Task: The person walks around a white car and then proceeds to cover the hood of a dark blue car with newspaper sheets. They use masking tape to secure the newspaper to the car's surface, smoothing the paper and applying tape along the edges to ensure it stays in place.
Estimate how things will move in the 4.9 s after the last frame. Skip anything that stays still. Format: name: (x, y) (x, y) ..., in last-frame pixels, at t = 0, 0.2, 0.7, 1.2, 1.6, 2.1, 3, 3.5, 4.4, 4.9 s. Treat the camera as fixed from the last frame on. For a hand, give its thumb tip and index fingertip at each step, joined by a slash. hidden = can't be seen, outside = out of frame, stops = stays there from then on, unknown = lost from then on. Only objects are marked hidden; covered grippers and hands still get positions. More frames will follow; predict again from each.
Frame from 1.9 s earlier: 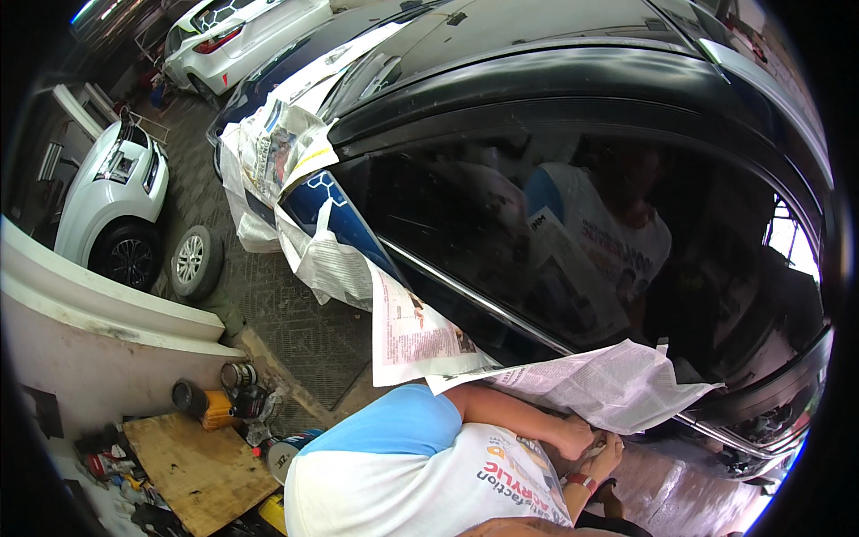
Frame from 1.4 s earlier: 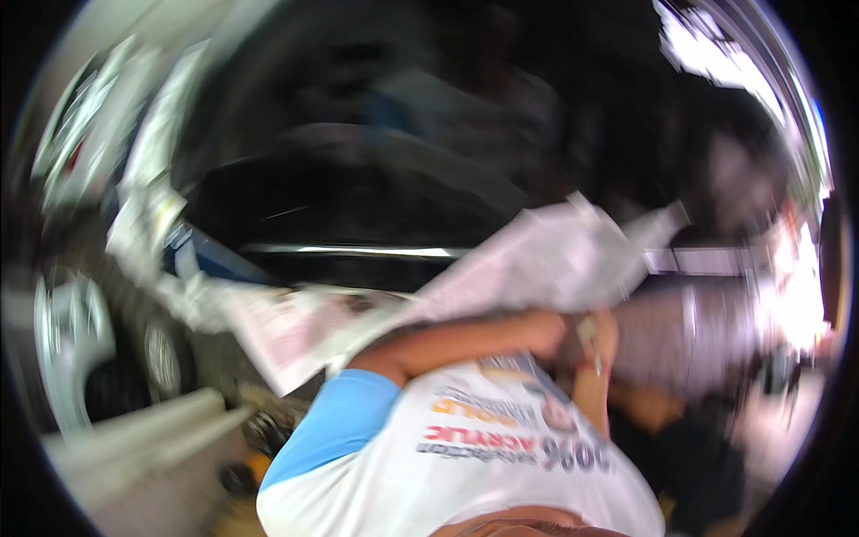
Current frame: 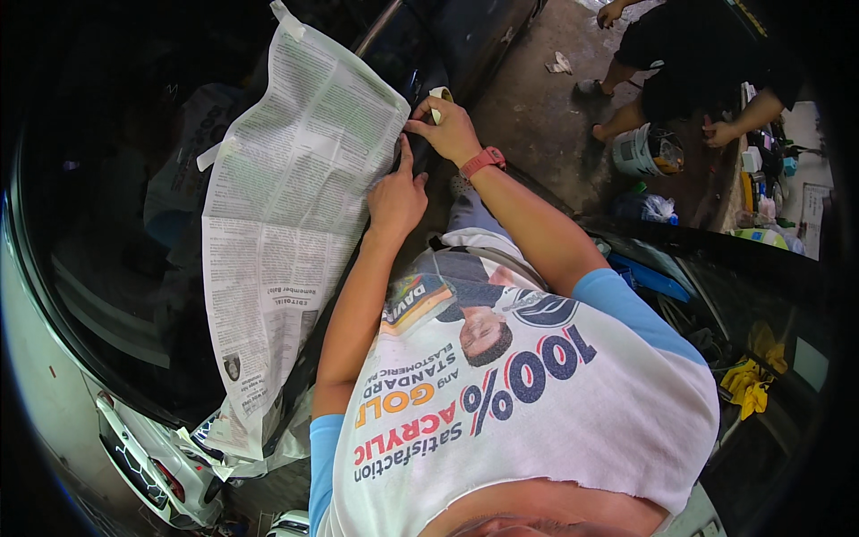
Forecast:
masking tape roll: (440, 103) (443, 102) (442, 81) (514, 180) (485, 303) (363, 450) (296, 463) (284, 493) (180, 496) (298, 513)
newspaper sheet with STAR masthead: hidden hidden hidden hidden hidden (178, 471) (142, 412) (113, 421) (196, 533) outside
left hand: (423, 178)/(400, 137) (425, 176)/(399, 137) (413, 181)/(395, 144) (420, 173)/(400, 143) (438, 327)/(413, 318) (343, 463)/(327, 460) (162, 396)/(162, 387) (121, 425)/(106, 416) (183, 531)/outside outside
right hand: (406, 127)/(418, 121) (407, 127)/(420, 120) (419, 104)/(422, 97) (540, 218)/(516, 210) (539, 330)/(506, 326) (410, 462)/(391, 464) (323, 485)/(306, 477) (304, 509)/(288, 497) (195, 499)/(191, 495) (335, 522)/(321, 513)

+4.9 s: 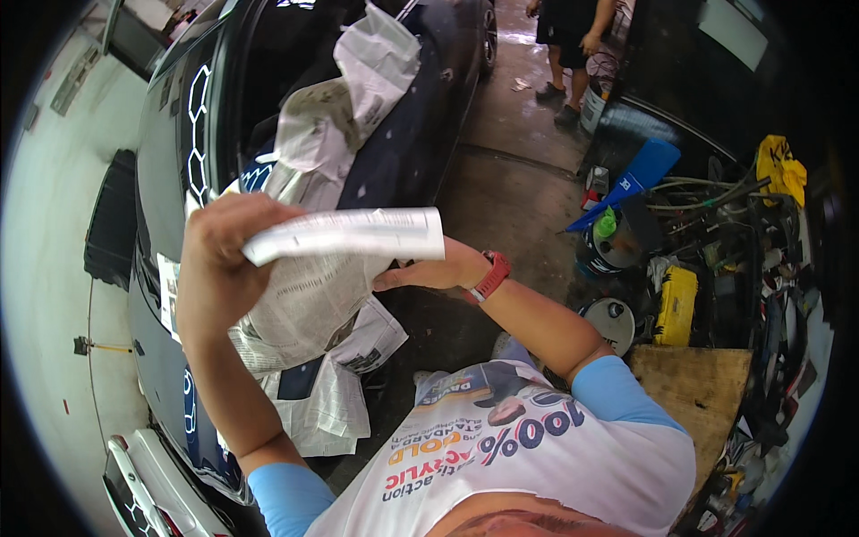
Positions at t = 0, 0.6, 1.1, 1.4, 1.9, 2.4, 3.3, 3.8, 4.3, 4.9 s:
masking tape roll: (329, 216) (558, 154) (564, 98) (511, 85) (501, 84) (485, 57) (463, 99) (435, 114) (465, 97) (468, 94)
newspaper sheet with STAR masthead: (329, 262) (483, 200) (498, 124) (509, 70) (498, 76) (492, 63) (457, 53) (451, 40) (454, 94) (455, 114)
left hand: (278, 244)/(296, 214) (400, 111)/(400, 104) (408, 89)/(421, 86) (463, 70)/(467, 66) (484, 79)/(482, 72) (484, 71)/(477, 70) (427, 34)/(418, 44) outside/(421, 7) (409, 63)/(381, 54) (448, 110)/(448, 109)
right hand: (377, 290)/(358, 262) (533, 178)/(540, 176) (545, 108)/(545, 91) (511, 92)/(512, 73) (503, 82)/(505, 85) (481, 61)/(489, 66) (467, 100)/(443, 95) (433, 110)/(428, 123) (460, 102)/(467, 105) (467, 97)/(442, 98)

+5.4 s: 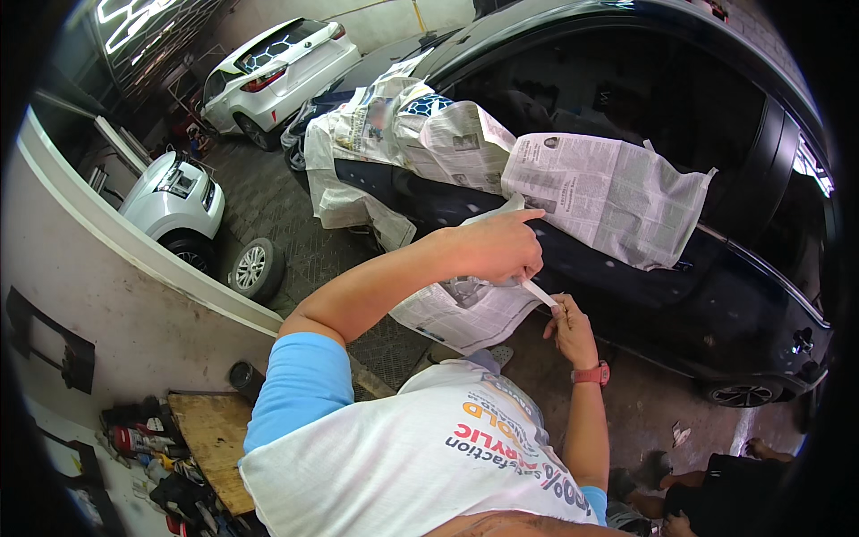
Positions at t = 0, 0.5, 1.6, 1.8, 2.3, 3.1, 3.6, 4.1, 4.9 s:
masking tape roll: (560, 310) (604, 309) (593, 383) (632, 399) (676, 368) (751, 362) (771, 329) (771, 330) (774, 314)
newspaper sheet with STAR masthead: (470, 293) (513, 313) (527, 316) (528, 327) (654, 323) (681, 351) (700, 325) (706, 319) (714, 313)
left hand: (517, 273)/(517, 278) (523, 255)/(514, 231) (557, 339)/(556, 337) (546, 344)/(558, 345) (593, 351)/(620, 362) (627, 306)/(626, 302) (644, 280)/(634, 273) (648, 269)/(636, 269) (678, 315)/(690, 289)
right hand: (555, 305)/(549, 303) (588, 314)/(595, 320) (616, 374)/(611, 374) (644, 392)/(651, 389) (619, 378)/(642, 353) (737, 358)/(737, 363) (760, 322)/(761, 326) (760, 324)/(760, 328) (767, 310)/(768, 312)

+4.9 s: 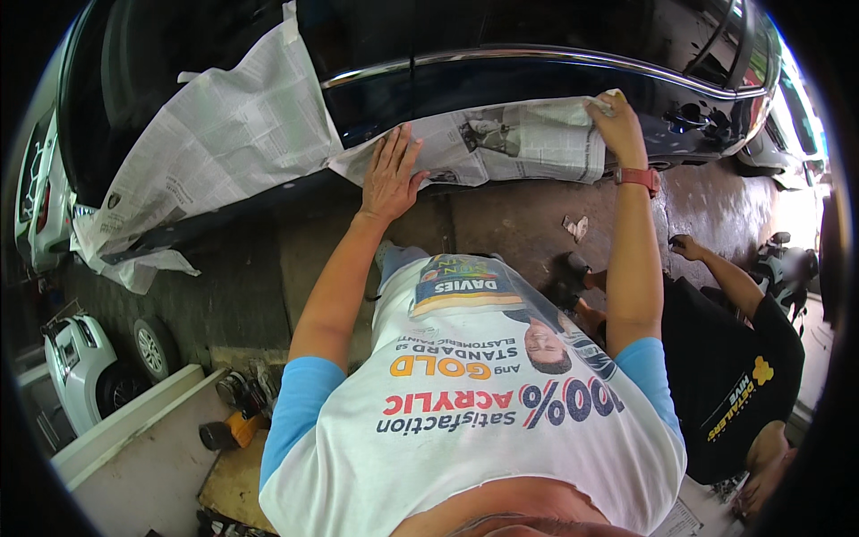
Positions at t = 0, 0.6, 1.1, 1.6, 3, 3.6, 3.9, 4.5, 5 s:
masking tape roll: (608, 102) (612, 122) (601, 82) (610, 81) (565, 236) (549, 207) (535, 184) (477, 105) (443, 142)
newspaper sheet with STAR masthead: (483, 144) (477, 163) (477, 142) (476, 133) (475, 152) (492, 178) (469, 153) (418, 42) (418, 42)
left hand: (425, 173)/(418, 139) (409, 182)/(404, 148) (442, 167)/(433, 125) (442, 164)/(424, 122) (503, 157)/(495, 107) (376, 199)/(343, 197) (333, 196)/(351, 193) (375, 139)/(362, 101) (437, 165)/(423, 150)
right hand: (588, 102)/(595, 100) (592, 124)/(599, 127) (581, 76)/(590, 81) (584, 81)/(593, 84) (568, 225)/(563, 219) (623, 185)/(614, 167) (626, 59)/(611, 48) (475, 133)/(496, 59) (442, 180)/(449, 100)

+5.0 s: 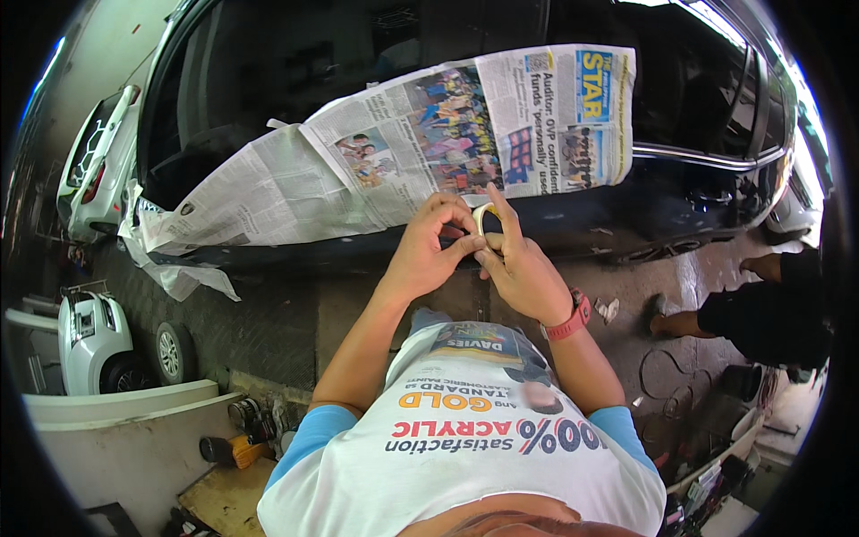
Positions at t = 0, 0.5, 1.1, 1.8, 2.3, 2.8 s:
masking tape roll: (489, 224) (480, 236) (561, 302) (554, 282) (605, 300) (603, 332)
left hand: (482, 242)/(472, 229) (358, 138)/(348, 140) (346, 96)/(326, 75) (550, 261)/(549, 256) (621, 51)/(616, 30) (625, 36)/outside
right hand: (484, 255)/(496, 189) (455, 279)/(461, 269) (557, 306)/(555, 306) (545, 291)/(544, 264) (595, 306)/(596, 302) (599, 333)/(597, 330)

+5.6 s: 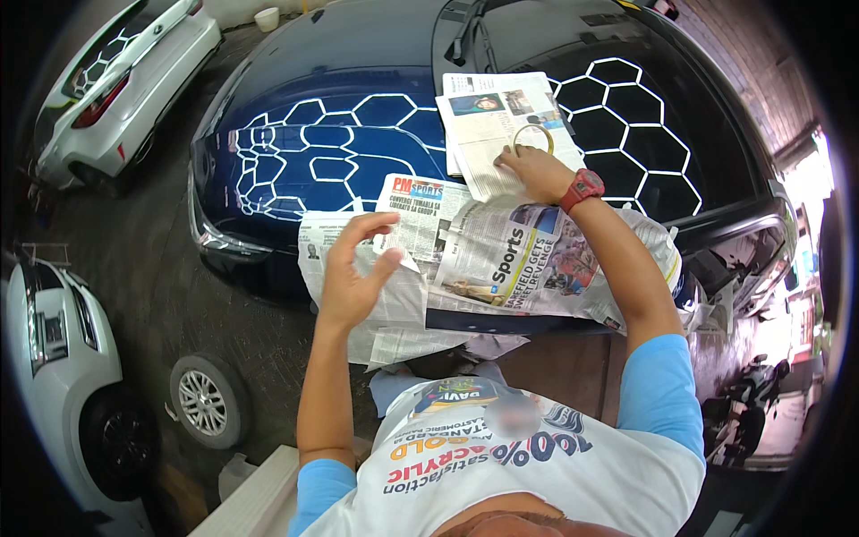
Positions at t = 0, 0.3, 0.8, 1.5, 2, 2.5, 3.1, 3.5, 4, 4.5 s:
masking tape roll: (533, 141) (560, 128) (682, 67) hidden hidden hidden (656, 481) (634, 459) (661, 448) (676, 422)
newspaper sheet with colour photos: (507, 134) (503, 118) (601, 70) (675, 103) (745, 178) (674, 339) (618, 428) (629, 437) (639, 427) (672, 405)
folded newspaper with blue advert: hidden hidden (511, 161) (493, 167) (501, 186) (520, 139) (520, 139) (520, 139) (520, 139) hidden
left hand: (389, 255)/(383, 223) (473, 153)/(463, 143) (519, 128)/(484, 116) (537, 162)/(492, 113) (491, 141)/(477, 126) (627, 186)/(630, 164) (644, 390)/(634, 391) (641, 434)/(628, 439) (642, 389)/(642, 360) (677, 386)/(676, 384)
right hand: (514, 185)/(500, 164) (527, 135)/(531, 146) (651, 43)/(640, 52) (756, 67)/(746, 62) unknown

